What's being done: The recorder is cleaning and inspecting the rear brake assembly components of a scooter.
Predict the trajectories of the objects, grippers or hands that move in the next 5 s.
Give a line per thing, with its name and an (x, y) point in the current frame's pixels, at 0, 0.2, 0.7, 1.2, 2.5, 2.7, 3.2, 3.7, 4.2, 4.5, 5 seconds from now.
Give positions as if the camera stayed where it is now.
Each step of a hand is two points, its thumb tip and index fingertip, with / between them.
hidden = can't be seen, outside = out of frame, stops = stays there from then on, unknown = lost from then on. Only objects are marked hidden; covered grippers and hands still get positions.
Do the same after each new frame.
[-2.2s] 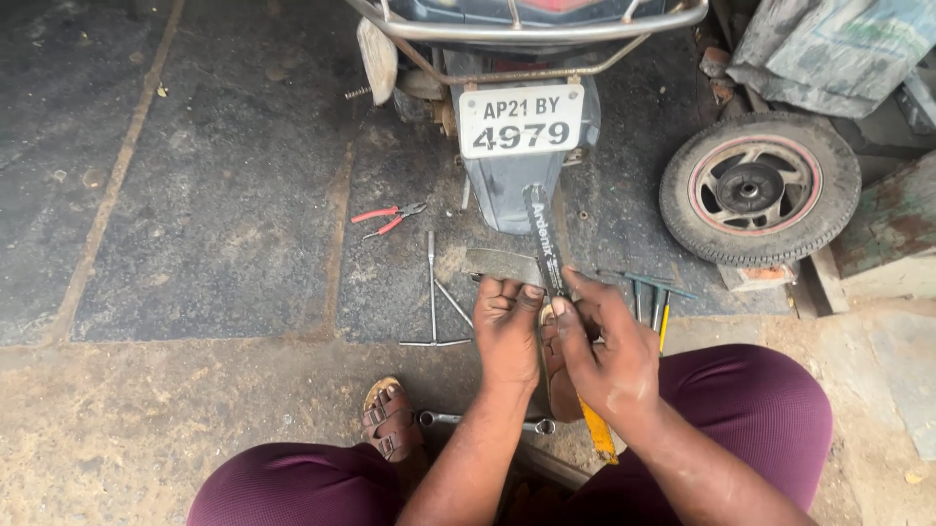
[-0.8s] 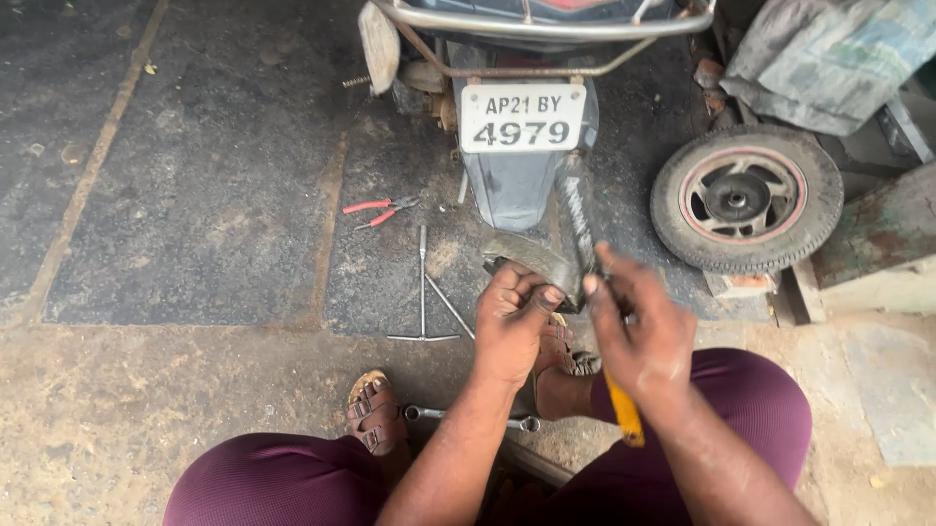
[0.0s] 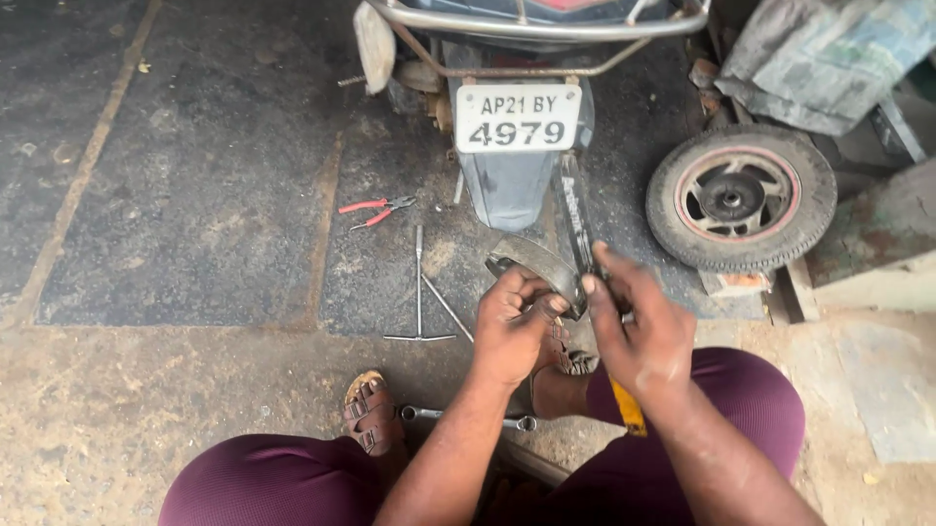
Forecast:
round metal brake shoe assembly: (534, 266) (529, 264) (523, 260) (523, 263) (530, 274) (520, 269) (523, 269) (526, 273) (515, 262) (521, 254) (514, 257)
black and yellow hacksaw blade: (598, 295) (591, 326) (586, 329) (590, 332) (598, 308) (589, 324) (594, 329) (590, 330) (582, 330) (636, 317) (583, 297)
left hand: (558, 298)/(545, 290) (557, 295)/(545, 285) (561, 295)/(547, 286) (563, 298)/(549, 281) (560, 303)/(553, 288) (560, 303)/(552, 286) (555, 309)/(552, 298) (551, 309)/(553, 302) (548, 298)/(542, 287) (550, 285)/(538, 265) (527, 279)/(523, 268)
right hand: (583, 299)/(595, 263) (582, 306)/(593, 273) (582, 305)/(599, 269) (584, 299)/(602, 265) (584, 294)/(598, 258) (585, 300)/(599, 259) (585, 299)/(599, 259) (581, 299)/(588, 256) (581, 300)/(589, 257) (639, 293)/(642, 249) (563, 301)/(573, 258)

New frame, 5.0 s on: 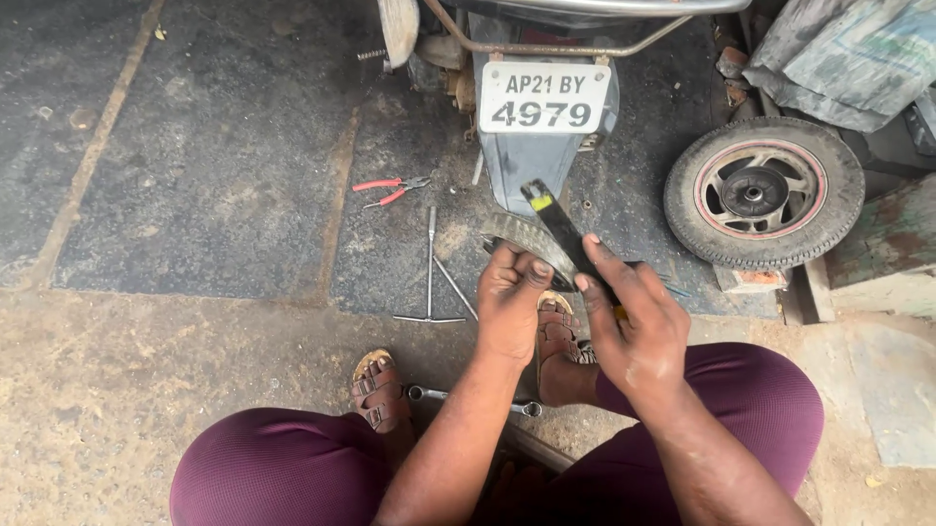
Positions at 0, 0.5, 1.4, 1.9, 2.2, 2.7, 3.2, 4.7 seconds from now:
round metal brake shoe assembly: (529, 243) (535, 252) (538, 256) (540, 258) (533, 257) (532, 261) (540, 269) (504, 234)
black and yellow hacksaw blade: (603, 286) (611, 276) (613, 306) (621, 286) (609, 303) (604, 298) (606, 287) (636, 305)
left hand: (543, 266)/(538, 254) (547, 270)/(540, 259) (571, 286)/(562, 276) (573, 288)/(560, 282) (574, 291)/(564, 281) (572, 290)/(568, 275) (565, 296)/(560, 292) (542, 264)/(533, 247)
right hand: (580, 290)/(594, 246) (586, 277)/(601, 234) (603, 291)/(612, 248) (601, 285)/(612, 242) (597, 290)/(606, 248) (593, 285)/(601, 240) (592, 282)/(599, 235) (621, 283)/(632, 239)

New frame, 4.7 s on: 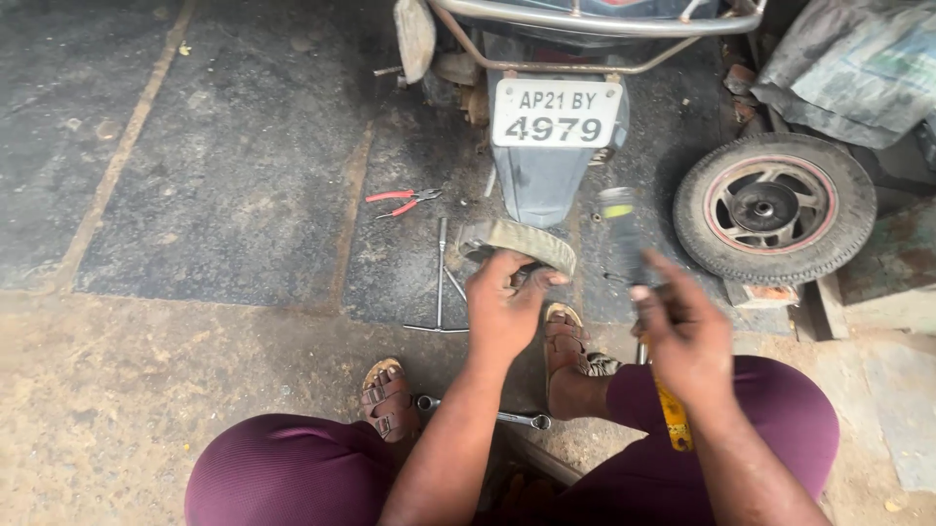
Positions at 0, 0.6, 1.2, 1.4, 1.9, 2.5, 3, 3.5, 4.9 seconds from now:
round metal brake shoe assembly: (518, 245) (548, 287) (529, 264) (534, 266) (537, 260) (524, 255) (529, 258) (534, 258) (523, 262)
black and yellow hacksaw blade: (649, 319) (655, 342) (597, 324) (607, 298) (600, 298) (599, 320) (600, 315) (608, 316) (588, 314)
left hand: (555, 276)/(546, 258) (540, 321)/(562, 279) (569, 294)/(557, 281) (566, 292)/(553, 281) (572, 291)/(560, 283) (571, 294)/(560, 288) (574, 293)/(563, 285) (577, 293)/(564, 284) (544, 295)/(544, 286)
right hand: (634, 296)/(646, 252) (655, 346)/(664, 302) (593, 304)/(610, 264) (595, 296)/(614, 254) (589, 296)/(603, 254) (586, 294)/(596, 254) (586, 293)/(601, 247) (590, 284)/(602, 238) (568, 278)/(568, 238)

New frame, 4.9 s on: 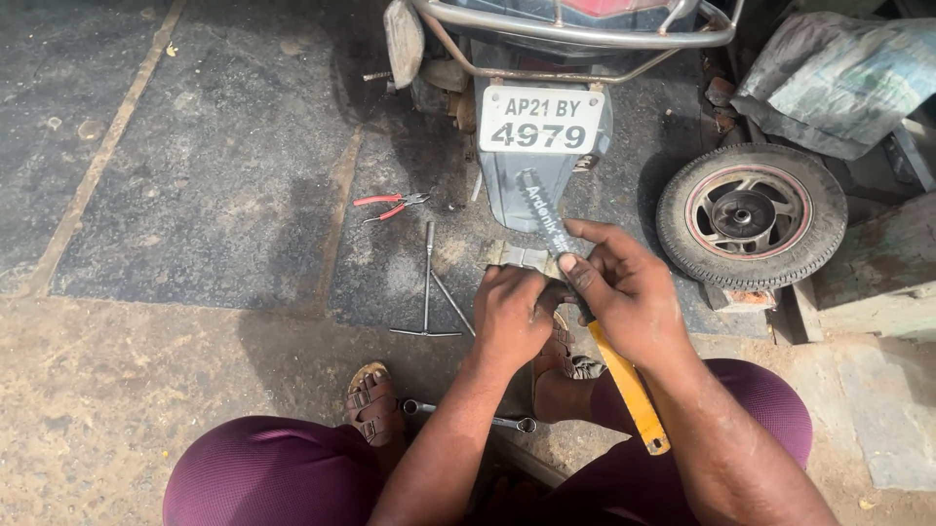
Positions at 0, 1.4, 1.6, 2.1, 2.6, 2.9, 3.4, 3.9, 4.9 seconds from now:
round metal brake shoe assembly: (524, 262) (516, 257) (519, 256) (527, 258) (536, 258) (528, 259) (537, 273) (545, 278) (526, 270)
black and yellow hacksaw blade: (588, 313) (588, 338) (589, 339) (594, 332) (602, 303) (593, 326) (603, 319) (606, 318) (599, 339)
left hand: (544, 294)/(544, 286) (545, 283)/(535, 262) (549, 285)/(542, 270) (562, 290)/(554, 281) (565, 294)/(557, 281) (567, 297)/(556, 292) (569, 305)/(568, 286) (565, 313)/(559, 312) (556, 311)/(559, 296)
right hand: (569, 277)/(570, 237) (577, 307)/(597, 250) (578, 308)/(593, 252) (582, 306)/(599, 253) (584, 298)/(600, 244) (581, 295)/(595, 238) (588, 296)/(605, 238) (590, 298)/(603, 238) (584, 313)/(591, 256)

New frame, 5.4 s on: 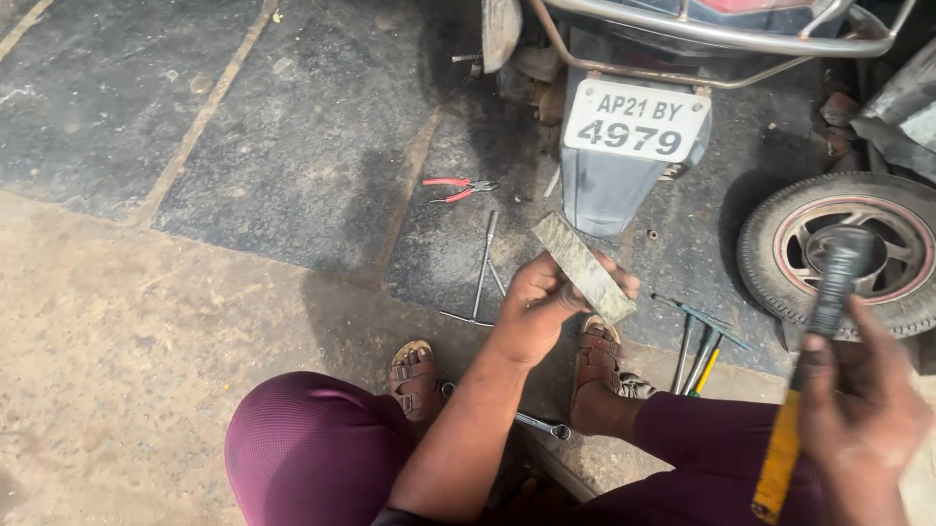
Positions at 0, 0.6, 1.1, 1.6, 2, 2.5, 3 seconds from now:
round metal brake shoe assembly: (584, 269) (659, 266) (659, 335) (704, 268) stops
black and yellow hacksaw blade: (804, 377) (771, 384) (700, 368) stops
dirty grey rag: (636, 386) (636, 386) (636, 386) (636, 386) (642, 351) (688, 225) (625, 150)
left hand: (589, 290)/(606, 265) (620, 310)/(639, 302) (612, 345)/(618, 339) (552, 275)/(549, 287) (579, 309)/(582, 315) (615, 255)/(623, 261) (542, 325)/(535, 331)
right hand: (810, 346)/(849, 304) (773, 368)/(790, 343) (646, 336)/(629, 333) (640, 326)/(652, 317) (610, 388)/(615, 375) (646, 247)/(648, 238) (593, 160)/(590, 157)

